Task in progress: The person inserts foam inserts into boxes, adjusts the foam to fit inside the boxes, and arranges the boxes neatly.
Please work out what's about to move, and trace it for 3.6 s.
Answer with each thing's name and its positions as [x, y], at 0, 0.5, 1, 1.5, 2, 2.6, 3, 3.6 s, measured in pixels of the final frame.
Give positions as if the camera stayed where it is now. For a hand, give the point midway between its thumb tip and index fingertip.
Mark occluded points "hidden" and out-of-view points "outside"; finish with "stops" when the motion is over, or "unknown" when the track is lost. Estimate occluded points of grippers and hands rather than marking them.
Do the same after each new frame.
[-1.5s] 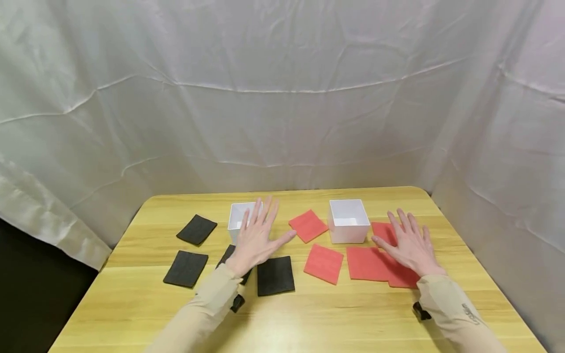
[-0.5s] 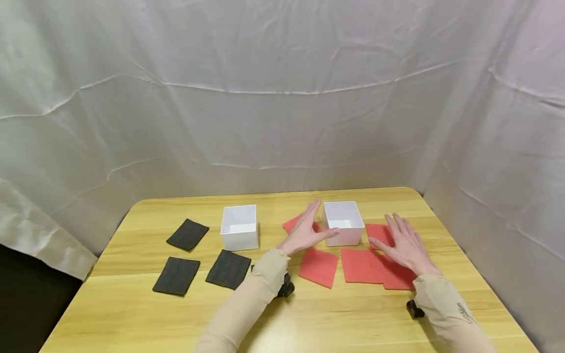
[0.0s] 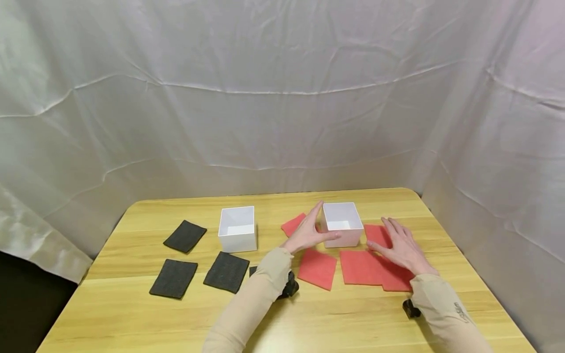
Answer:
red foam square: [376, 235] [376, 235] [376, 235] [374, 235] [374, 235] [375, 232] [377, 224] [379, 212]
right hand: [377, 230] [373, 233] [372, 233] [371, 233] [373, 232] [375, 230] [379, 223] [381, 210]

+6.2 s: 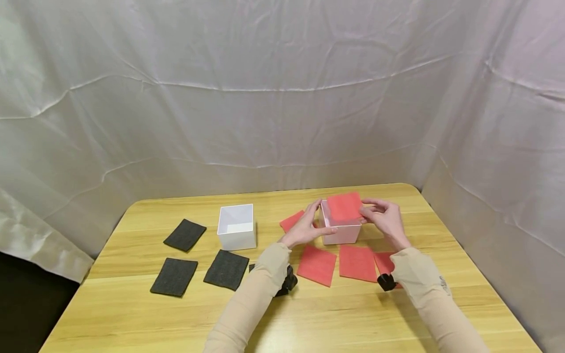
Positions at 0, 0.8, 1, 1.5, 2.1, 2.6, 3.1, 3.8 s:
right hand: [362, 204] [358, 206] [356, 207] [356, 209] [354, 213] stops

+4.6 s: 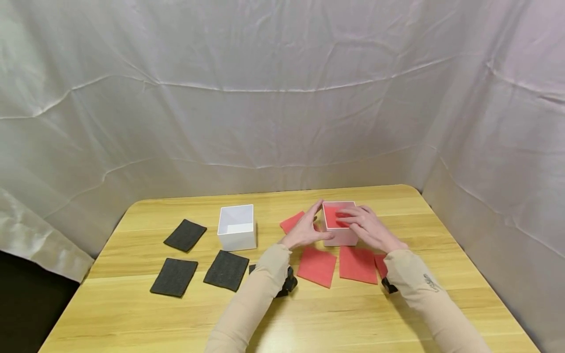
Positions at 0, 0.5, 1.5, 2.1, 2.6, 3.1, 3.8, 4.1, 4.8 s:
red foam square: [381, 266] [381, 266] [381, 266] [381, 266] [381, 266] [381, 266] [397, 272] [397, 266] [392, 253]
right hand: [343, 221] [340, 224] [349, 223] [360, 222] [377, 246] [397, 262] [398, 267] [396, 259] [390, 249]

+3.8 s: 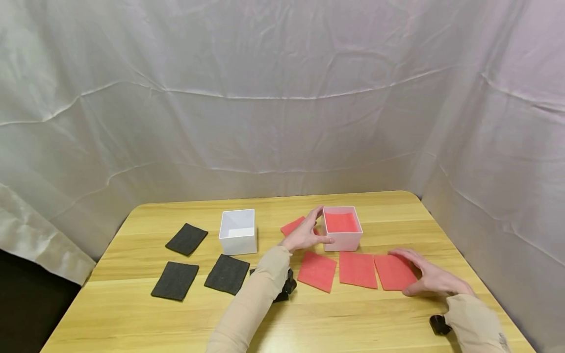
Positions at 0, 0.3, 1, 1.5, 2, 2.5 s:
red foam square: [395, 272] [396, 266] [391, 254] [391, 253] [393, 238] [384, 225]
right hand: [398, 271] [396, 263] [390, 254] [394, 245] [400, 229] [391, 216]

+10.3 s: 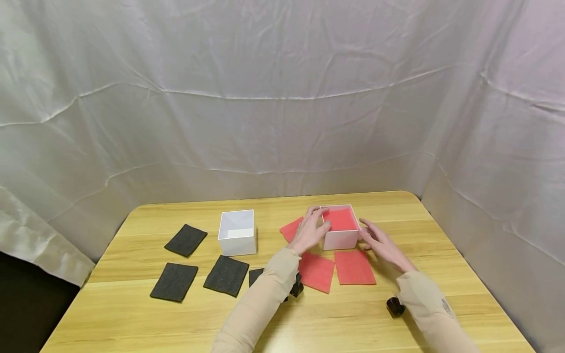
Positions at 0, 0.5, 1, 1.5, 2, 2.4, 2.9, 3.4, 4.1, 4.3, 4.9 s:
red foam square: [354, 268] [354, 268] [354, 268] [354, 269] [354, 269] [355, 268] [357, 265] [359, 266] [365, 254] [366, 252] [366, 231]
right hand: [362, 223] [362, 247] [361, 261] [360, 265] [360, 268] [359, 267] [362, 264] [364, 256] [371, 243] [371, 240] [374, 221]

